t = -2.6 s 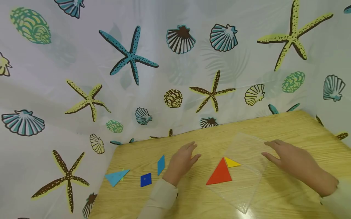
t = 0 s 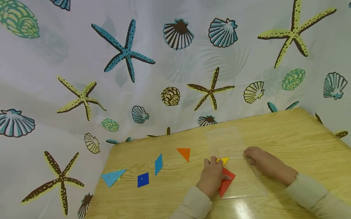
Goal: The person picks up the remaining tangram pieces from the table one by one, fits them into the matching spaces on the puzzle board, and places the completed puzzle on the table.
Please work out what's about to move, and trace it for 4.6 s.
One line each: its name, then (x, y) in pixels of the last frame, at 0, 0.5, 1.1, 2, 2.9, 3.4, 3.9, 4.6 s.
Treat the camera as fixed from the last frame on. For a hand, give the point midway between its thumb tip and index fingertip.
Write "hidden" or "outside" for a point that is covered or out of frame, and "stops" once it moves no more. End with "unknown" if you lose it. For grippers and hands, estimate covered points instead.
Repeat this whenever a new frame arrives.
large light blue triangle: (112, 178) (112, 178) (112, 178) (113, 175) (116, 174) (116, 174) (120, 172) (130, 164)
left hand: (224, 168) (223, 169) (190, 170) (123, 173) (123, 175) (124, 177) (120, 174) (134, 161)

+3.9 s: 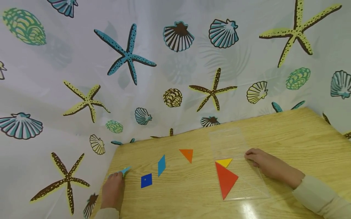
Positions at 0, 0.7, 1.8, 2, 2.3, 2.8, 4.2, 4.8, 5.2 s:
large light blue triangle: (123, 172) (133, 164) (153, 166) (157, 168) (159, 168) (171, 168) (216, 181) (241, 187) (246, 191)
small green triangle: hidden hidden (154, 170) (159, 171) (165, 182) stops
left hand: (124, 175) (138, 162) (155, 164) (158, 165) (162, 166) (174, 165) (218, 171) (244, 177) (249, 181)

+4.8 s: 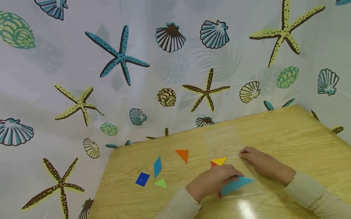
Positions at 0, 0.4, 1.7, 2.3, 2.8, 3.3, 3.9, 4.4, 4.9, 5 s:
large light blue triangle: (235, 184) (240, 189) (246, 190) (247, 190) (246, 190) (246, 190) (246, 189) (238, 188) stops
left hand: (238, 175) (244, 179) (244, 186) (244, 186) (244, 186) (243, 186) (243, 186) (222, 177) (186, 162) (180, 160)

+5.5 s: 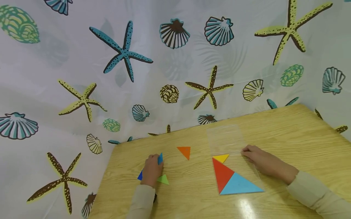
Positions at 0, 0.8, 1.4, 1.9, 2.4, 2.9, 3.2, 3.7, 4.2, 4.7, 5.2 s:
blue parallelogram: (160, 159) (162, 160) (162, 161) (166, 156) (182, 158) (200, 159) (210, 161) (226, 161) (236, 163) (271, 204) (271, 204)
left hand: (163, 156) (164, 159) (164, 160) (170, 153) (184, 150) (201, 154) (210, 154) (225, 155) (234, 155) (238, 160) (247, 171)

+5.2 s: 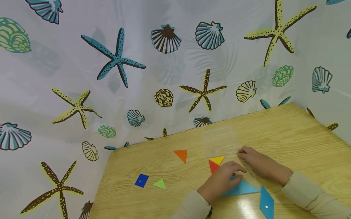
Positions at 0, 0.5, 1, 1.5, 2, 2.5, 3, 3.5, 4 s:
blue parallelogram: (267, 205) (267, 205) (267, 206) (268, 204) (263, 200) (253, 186) (250, 179) stops
left hand: (242, 172) (259, 193) (268, 207) (266, 207) (259, 196) (249, 183) (246, 177) stops

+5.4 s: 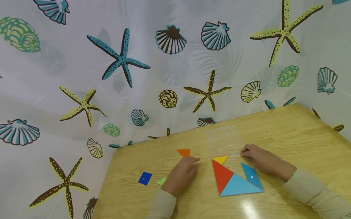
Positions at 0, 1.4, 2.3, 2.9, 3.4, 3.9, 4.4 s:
dark blue square: (145, 178) (146, 182) (144, 180) (149, 176) (172, 171) (195, 169) (212, 169)
left hand: (199, 161) (151, 176) (148, 176) (151, 171) (172, 163) (193, 160) (209, 161)

